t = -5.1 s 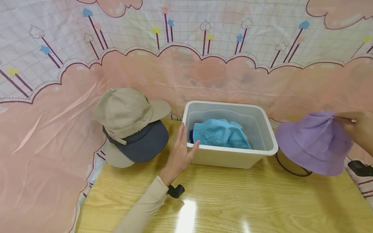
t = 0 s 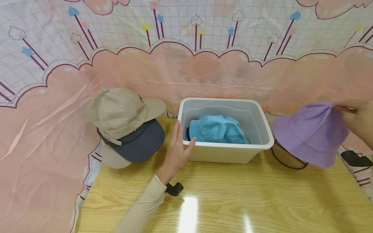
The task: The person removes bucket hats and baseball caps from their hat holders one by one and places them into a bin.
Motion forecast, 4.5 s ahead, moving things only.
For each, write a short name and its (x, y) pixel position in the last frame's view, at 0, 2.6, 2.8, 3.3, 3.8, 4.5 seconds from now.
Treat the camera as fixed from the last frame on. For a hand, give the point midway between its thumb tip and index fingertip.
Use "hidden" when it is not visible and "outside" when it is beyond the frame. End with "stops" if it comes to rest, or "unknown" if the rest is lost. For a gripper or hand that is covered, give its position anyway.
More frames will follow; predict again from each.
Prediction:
purple bucket hat: (312, 133) (320, 125) stops
right hand: (329, 104) (343, 101) (343, 97) (346, 95) (351, 100) (343, 97)

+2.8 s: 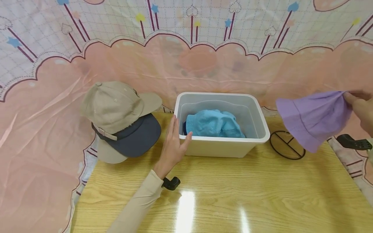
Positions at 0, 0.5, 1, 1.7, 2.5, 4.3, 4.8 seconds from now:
purple bucket hat: (316, 118) (318, 116) (319, 117) (318, 119) (310, 124) hidden (340, 114)
right hand: (338, 92) (342, 89) (346, 95) (339, 91) (325, 107) unknown

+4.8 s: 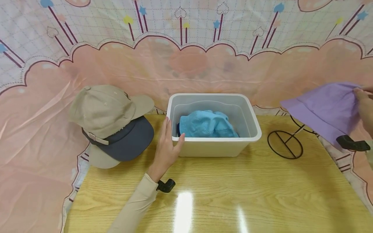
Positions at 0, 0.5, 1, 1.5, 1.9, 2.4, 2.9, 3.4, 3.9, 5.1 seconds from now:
purple bucket hat: (326, 110) (324, 100) (314, 87) (300, 77) (270, 79) (229, 90) (213, 111) (213, 119) (213, 112) (212, 121)
right hand: (352, 87) (339, 73) (330, 56) (319, 41) (285, 42) (237, 56) (215, 81) (219, 100) (221, 91) (231, 125)

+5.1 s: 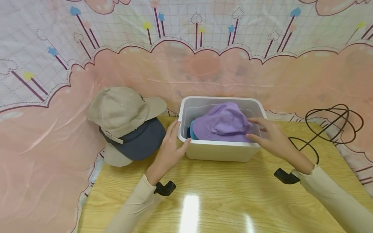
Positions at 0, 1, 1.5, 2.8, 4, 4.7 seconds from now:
beige baseball cap: (122, 111) (122, 111) (122, 111) (123, 105) (119, 88) (149, 79)
left hand: (181, 129) (121, 94) (110, 87) (105, 81) (100, 59) (138, 45)
right hand: (243, 127) (257, 129) stops

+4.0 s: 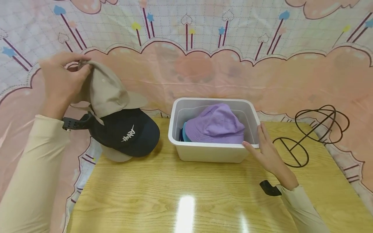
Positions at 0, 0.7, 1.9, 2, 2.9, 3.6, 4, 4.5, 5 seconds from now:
beige baseball cap: (107, 90) (136, 81) (205, 77) (211, 77) (227, 109) (223, 122) (221, 121) (219, 123) (217, 121)
left hand: (86, 59) (125, 46) (204, 40) (209, 41) (221, 81) (212, 99) (207, 106) (203, 105) (181, 99)

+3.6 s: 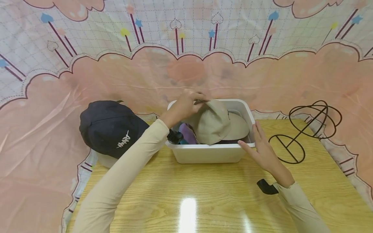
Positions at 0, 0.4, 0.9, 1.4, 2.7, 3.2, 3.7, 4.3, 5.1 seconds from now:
navy baseball cap with white lettering: (113, 128) (113, 128) (113, 128) (113, 128) (113, 128) (113, 128) (113, 128) (116, 140) (112, 144)
left hand: (204, 101) (199, 107) (195, 107) (172, 101) (118, 103) (99, 111) (91, 120) (91, 124) (91, 124)

